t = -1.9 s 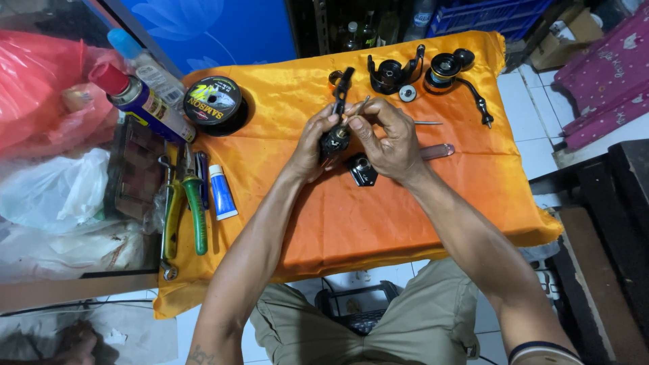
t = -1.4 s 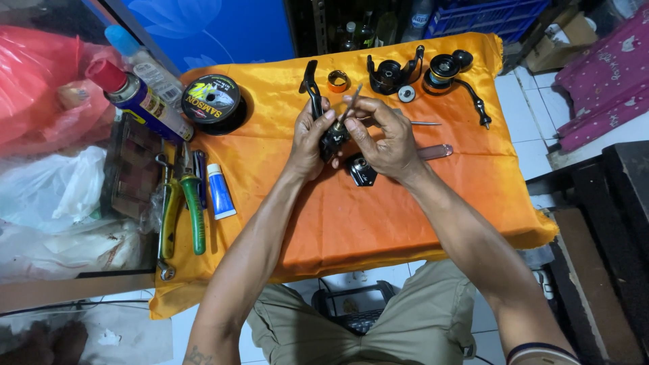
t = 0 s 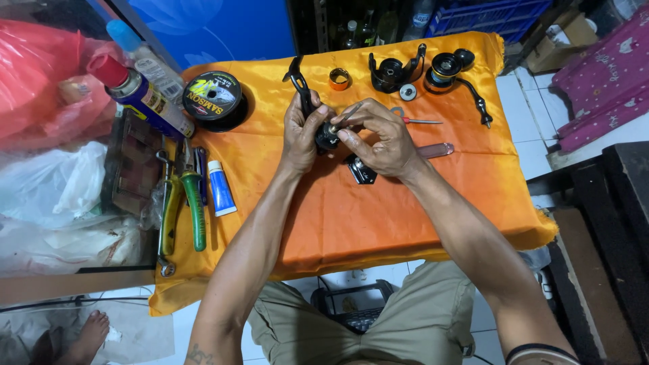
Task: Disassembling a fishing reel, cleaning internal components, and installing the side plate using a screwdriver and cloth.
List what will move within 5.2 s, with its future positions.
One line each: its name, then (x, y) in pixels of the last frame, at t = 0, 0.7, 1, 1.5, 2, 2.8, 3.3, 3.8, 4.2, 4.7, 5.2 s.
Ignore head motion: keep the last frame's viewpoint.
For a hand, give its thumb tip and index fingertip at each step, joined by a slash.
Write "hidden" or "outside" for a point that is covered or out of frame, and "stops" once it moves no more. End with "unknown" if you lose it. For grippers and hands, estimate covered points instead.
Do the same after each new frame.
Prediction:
black fishing reel body: (324, 135) (325, 128) (328, 130) (329, 131) (326, 128) (304, 120) (299, 118) (300, 118) (299, 118) (293, 120) (271, 116)
red-collared screwdriver shaft: (405, 120) (405, 120) (405, 120) (405, 120) (405, 120) (405, 120) (405, 120) (393, 135) (393, 144) (408, 170) (408, 165)
left hand: (323, 104)/(318, 101) (324, 100)/(325, 104) (327, 102)/(326, 105) (327, 103)/(324, 104) (324, 101)/(319, 103) (291, 103)/(331, 80) (289, 103)/(308, 81) (281, 102)/(320, 78) (278, 96)/(318, 76) (271, 95)/(315, 79) (245, 97)/(282, 71)
right hand: (340, 129)/(337, 123) (339, 130)/(334, 121) (341, 131)/(338, 129) (340, 133)/(340, 133) (338, 133)/(334, 132) (371, 101)/(375, 75) (403, 126)/(401, 119) (397, 124)/(400, 118) (408, 119)/(406, 107) (408, 134)/(408, 123) (392, 148)/(398, 146)

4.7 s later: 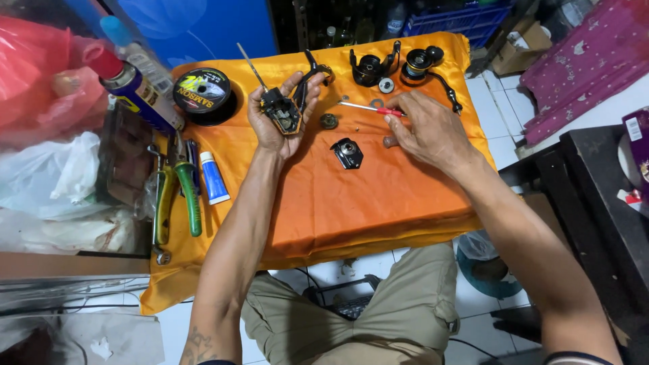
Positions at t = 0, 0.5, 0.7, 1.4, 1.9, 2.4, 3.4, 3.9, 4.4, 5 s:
black fishing reel body: (282, 111) (261, 107) (256, 106) (253, 104) (254, 104) (262, 106) (265, 106) (268, 107) (275, 111) (265, 103)
red-collared screwdriver shaft: (389, 113) (390, 121) (351, 138) (324, 138) (327, 137) (395, 94) (411, 93) (388, 78) (365, 80) (405, 82)
left hand: (261, 87)/(302, 73) (237, 88)/(270, 65) (230, 90)/(263, 63) (230, 87)/(264, 64) (230, 87)/(264, 64) (240, 86)/(274, 66) (243, 84)/(279, 67) (242, 80)/(276, 81) (251, 83)/(289, 82) (241, 78)/(272, 71)
right hand: (388, 119)/(388, 108) (375, 133)/(380, 133) (338, 149)/(339, 141) (322, 144)/(326, 154) (321, 145)/(322, 147) (375, 106)/(393, 115) (396, 106)/(395, 104) (385, 101)/(381, 93) (371, 102)/(370, 84) (394, 103)/(394, 101)

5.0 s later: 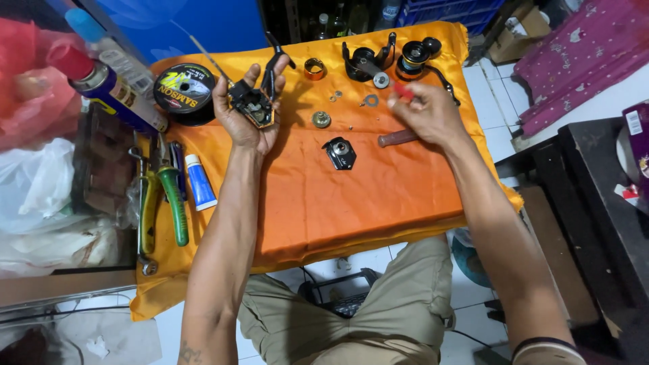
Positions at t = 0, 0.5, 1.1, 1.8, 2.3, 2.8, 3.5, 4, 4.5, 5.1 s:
black fishing reel body: (251, 104) (249, 103) (251, 103) (252, 104) (253, 104) (253, 108) (265, 109) (269, 110) (270, 111) (275, 113)
red-collared screwdriver shaft: (403, 91) (374, 93) (387, 107) (349, 83) (354, 84) (347, 87) (325, 122) (312, 121) (309, 119) (323, 119)
left hand: (224, 78)/(258, 69) (222, 80)/(254, 71) (222, 80)/(255, 70) (223, 79)/(255, 70) (224, 79)/(256, 70) (219, 83)/(258, 69) (236, 80)/(273, 86) (241, 79)/(278, 90) (248, 82)/(281, 99) (258, 86)/(285, 102)
right hand: (389, 102)/(390, 99) (366, 104)/(367, 104) (378, 123)/(383, 123) (341, 93)/(345, 97) (345, 94)/(347, 99) (358, 87)/(351, 86) (330, 127)/(328, 120) (316, 122)/(317, 117) (314, 123)/(314, 117) (323, 119)/(351, 128)

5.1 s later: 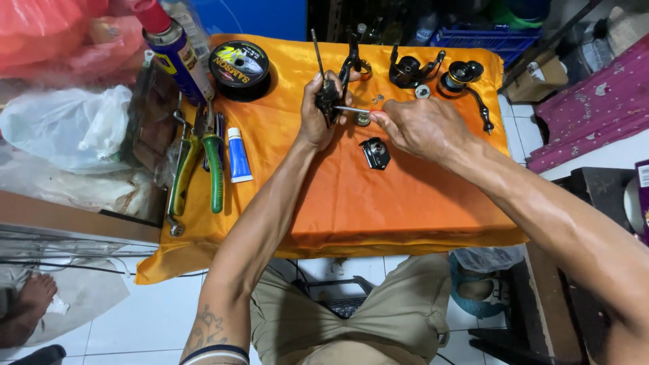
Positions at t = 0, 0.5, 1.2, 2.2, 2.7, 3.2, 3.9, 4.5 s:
black fishing reel body: (328, 101) (333, 106) (328, 100) (327, 99) (326, 99) (326, 99) (323, 98) (315, 96)
red-collared screwdriver shaft: (375, 115) (374, 127) (376, 107) (377, 105) (383, 106) (380, 108) (389, 109) (423, 139)
left hand: (319, 73)/(339, 93) (324, 80)/(344, 100) (316, 72)/(337, 92) (316, 71)/(338, 93) (316, 71)/(337, 90) (316, 71)/(336, 91) (307, 68)/(331, 90) (297, 68)/(324, 79)
right hand: (377, 114)/(398, 128) (377, 124)/(383, 151) (370, 111)/(393, 105) (374, 102)/(398, 107) (379, 116)/(398, 95) (373, 107)/(401, 115) (383, 115)/(403, 107) (415, 142)/(433, 142)

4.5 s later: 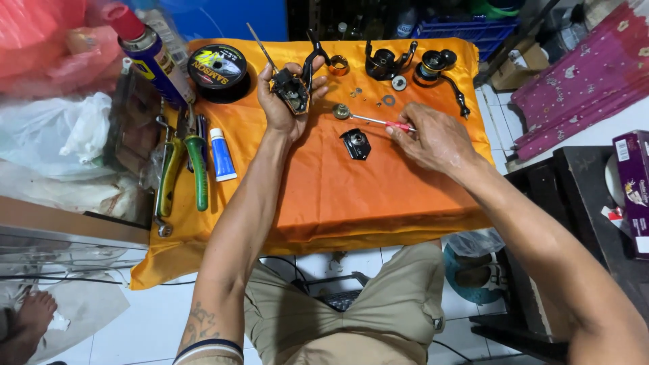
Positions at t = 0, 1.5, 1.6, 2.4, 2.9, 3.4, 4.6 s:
black fishing reel body: (290, 91) (280, 132) (280, 141) (279, 164) stops
red-collared screwdriver shaft: (399, 126) (389, 169) (386, 170) (334, 170) (374, 167) stops
left hand: (270, 65)/(298, 74) (263, 97)/(288, 113) (262, 108)/(283, 119) (269, 146)/(257, 153) (268, 151)/(257, 152) (282, 173)/(269, 150) (329, 273)/(331, 263)
right hand: (390, 129)/(407, 128) (317, 177)/(316, 174) (317, 177)/(315, 174) (338, 170)/(327, 168) (335, 235)/(334, 235) (333, 239)/(327, 230) (370, 250)/(369, 244)

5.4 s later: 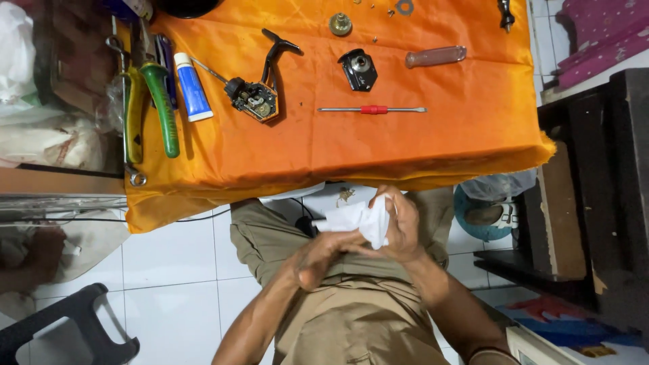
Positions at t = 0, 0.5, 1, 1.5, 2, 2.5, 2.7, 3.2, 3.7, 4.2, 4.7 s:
white wiping cloth: (360, 218) (355, 159) (386, 151) (366, 173) (393, 155) (350, 121) (428, 191) (386, 117) (394, 144) (376, 141) (357, 134)
left hand: (291, 278)/(371, 230) (382, 165)/(371, 154) (368, 275)/(396, 185) (397, 248)/(403, 159) (406, 196)/(379, 116) (350, 115)/(370, 96) (434, 178)/(443, 112) (394, 99)/(381, 7) (407, 152)/(404, 111) (369, 135)/(363, 127) (347, 125)/(339, 85)
right hand: (391, 199)/(373, 209) (359, 204)/(369, 168) (393, 155)/(384, 154) (366, 204)/(342, 175) (438, 209)/(394, 120) (552, 207)/(409, 149) (519, 128)/(434, 63) (408, 140)/(383, 102) (427, 108)/(391, 129) (377, 132)/(380, 128) (369, 191)/(373, 85)

